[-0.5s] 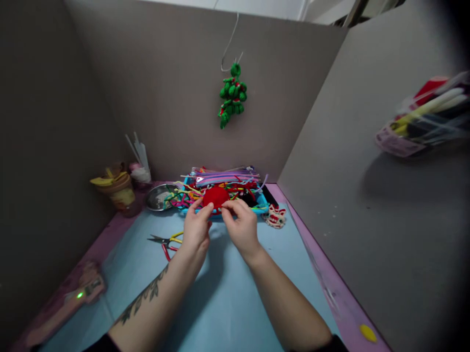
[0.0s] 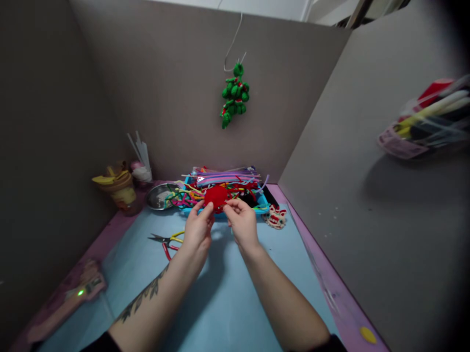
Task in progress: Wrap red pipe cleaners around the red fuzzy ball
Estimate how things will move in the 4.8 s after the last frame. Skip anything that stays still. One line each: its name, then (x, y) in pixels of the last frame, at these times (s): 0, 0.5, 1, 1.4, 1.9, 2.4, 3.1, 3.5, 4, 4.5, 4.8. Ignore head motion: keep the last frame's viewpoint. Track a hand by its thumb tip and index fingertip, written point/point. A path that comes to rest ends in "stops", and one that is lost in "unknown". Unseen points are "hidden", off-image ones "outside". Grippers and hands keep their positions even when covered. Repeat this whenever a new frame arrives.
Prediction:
red fuzzy ball with pipe cleaner ends: (216, 198) (218, 199) (215, 197) (213, 194) (216, 193) (218, 193) (220, 214) (217, 207) (218, 207) (218, 212) (220, 214)
left hand: (215, 203)/(205, 200) (214, 204)/(206, 200) (212, 202)/(204, 199) (210, 201)/(201, 198) (219, 204)/(212, 203) (220, 201)/(209, 212) (221, 215)/(225, 203) (215, 214)/(216, 201) (220, 214)/(211, 206) (221, 215)/(217, 207) (220, 215)/(219, 214)
right hand: (225, 205)/(226, 204) (225, 210)/(221, 209) (216, 220)/(209, 216) (231, 201)/(232, 203) (231, 205)/(224, 204) (234, 203)/(229, 202) (232, 207)/(226, 208) (233, 207)/(225, 200) (226, 209)/(219, 204) (225, 211)/(221, 211) (225, 211)/(222, 211)

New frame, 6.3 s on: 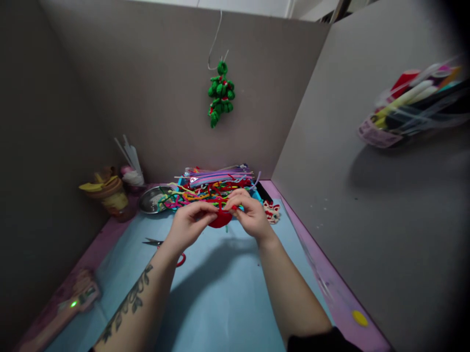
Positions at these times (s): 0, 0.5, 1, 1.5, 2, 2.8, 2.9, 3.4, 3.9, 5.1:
red fuzzy ball with pipe cleaner ends: (220, 217) (208, 215) (217, 206) stops
left hand: (216, 215)/(216, 212) (216, 216)/(207, 207) (212, 209)/(201, 201) (214, 213)/(204, 201) (215, 214)/(207, 204) (212, 212)/(200, 206) (213, 213)/(201, 205) (214, 213)/(203, 204) (214, 214)/(203, 203) (215, 210)/(215, 208)
right hand: (228, 207)/(226, 212) (216, 214)/(207, 211) (221, 202)/(222, 203) (219, 205)/(222, 209) (217, 204)/(220, 206) (215, 208)/(217, 211) (215, 209)/(218, 212) (216, 206)/(220, 208) (214, 208)/(219, 211) (221, 201)/(221, 204)

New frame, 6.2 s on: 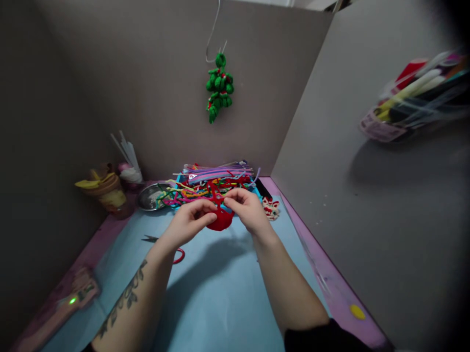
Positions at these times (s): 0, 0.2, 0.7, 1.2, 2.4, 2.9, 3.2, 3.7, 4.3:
red fuzzy ball with pipe cleaner ends: (220, 218) (220, 218) (216, 214) (218, 210) (215, 205) (217, 205) (215, 212) (213, 214) (213, 217)
left hand: (217, 215)/(215, 211) (217, 215)/(215, 207) (214, 208)/(211, 202) (214, 207)/(213, 203) (211, 207)/(207, 199) (212, 213)/(216, 212) (213, 212)/(214, 212) (210, 213)/(209, 213) (211, 213)/(210, 212)
right hand: (224, 200)/(225, 200) (223, 200)/(225, 200) (223, 200)/(223, 199) (215, 209)/(213, 201) (215, 209)/(214, 195) (217, 207)/(215, 201) (221, 204)/(221, 207) (221, 214)/(218, 216) (221, 216)/(218, 221)

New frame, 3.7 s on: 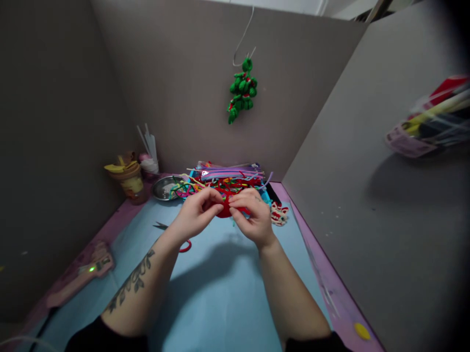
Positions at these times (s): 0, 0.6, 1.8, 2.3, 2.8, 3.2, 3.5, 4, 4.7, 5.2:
right hand: (232, 209)/(230, 210) (232, 211)/(229, 214) (229, 207)/(229, 208) (229, 205)/(229, 206) (228, 205)/(233, 213) (228, 206)/(229, 209) (230, 203)/(233, 207) (229, 206)/(230, 209) (225, 205)/(222, 207) (246, 194)/(243, 192)

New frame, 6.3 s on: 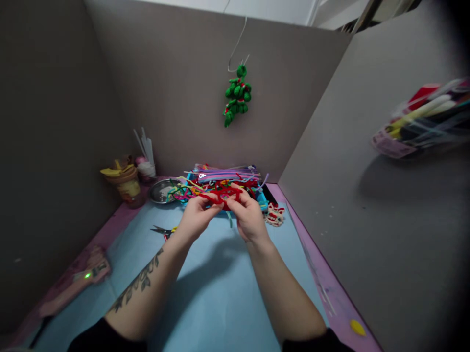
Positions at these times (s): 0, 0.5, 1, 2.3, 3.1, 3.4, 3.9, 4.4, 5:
red fuzzy ball with pipe cleaner ends: (223, 199) (221, 198) (223, 198) (221, 198) (225, 190) (227, 191) (225, 192) (226, 191) (221, 182)
left hand: (225, 204)/(221, 206) (218, 201)/(218, 204) (209, 193)/(209, 186) (219, 199)/(211, 183) (222, 202)/(214, 184) (222, 204)/(215, 188) (222, 206)/(213, 192) (224, 207)/(213, 197) (221, 200)/(208, 198)

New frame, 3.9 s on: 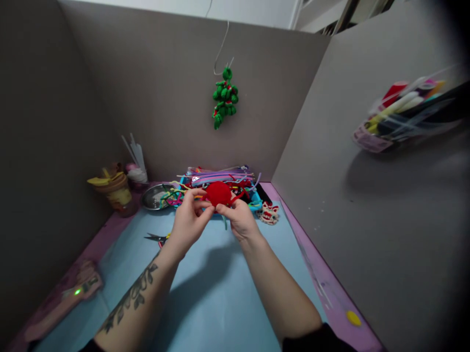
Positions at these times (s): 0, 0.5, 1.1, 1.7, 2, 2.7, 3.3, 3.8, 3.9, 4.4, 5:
red fuzzy ball with pipe cleaner ends: (218, 195) (219, 194) (213, 185) (215, 188) (215, 189) (214, 191) (207, 187) (204, 183) (206, 183) (216, 192) (222, 194)
left hand: (215, 210)/(206, 195) (217, 210)/(206, 201) (213, 204)/(201, 202) (215, 204)/(199, 202) (214, 204)/(197, 202) (213, 204)/(195, 205) (207, 197)/(197, 202) (206, 197)/(194, 201) (206, 197)/(193, 200) (212, 204)/(200, 200) (211, 204)/(202, 193)
right hand: (215, 204)/(216, 192) (215, 203)/(216, 195) (219, 206)/(214, 205) (218, 208)/(214, 207) (217, 208)/(213, 209) (216, 210)/(211, 212) (212, 207)/(214, 205) (219, 203)/(224, 200) (226, 200)/(231, 194) (227, 195)/(228, 203) (236, 196)/(235, 198)

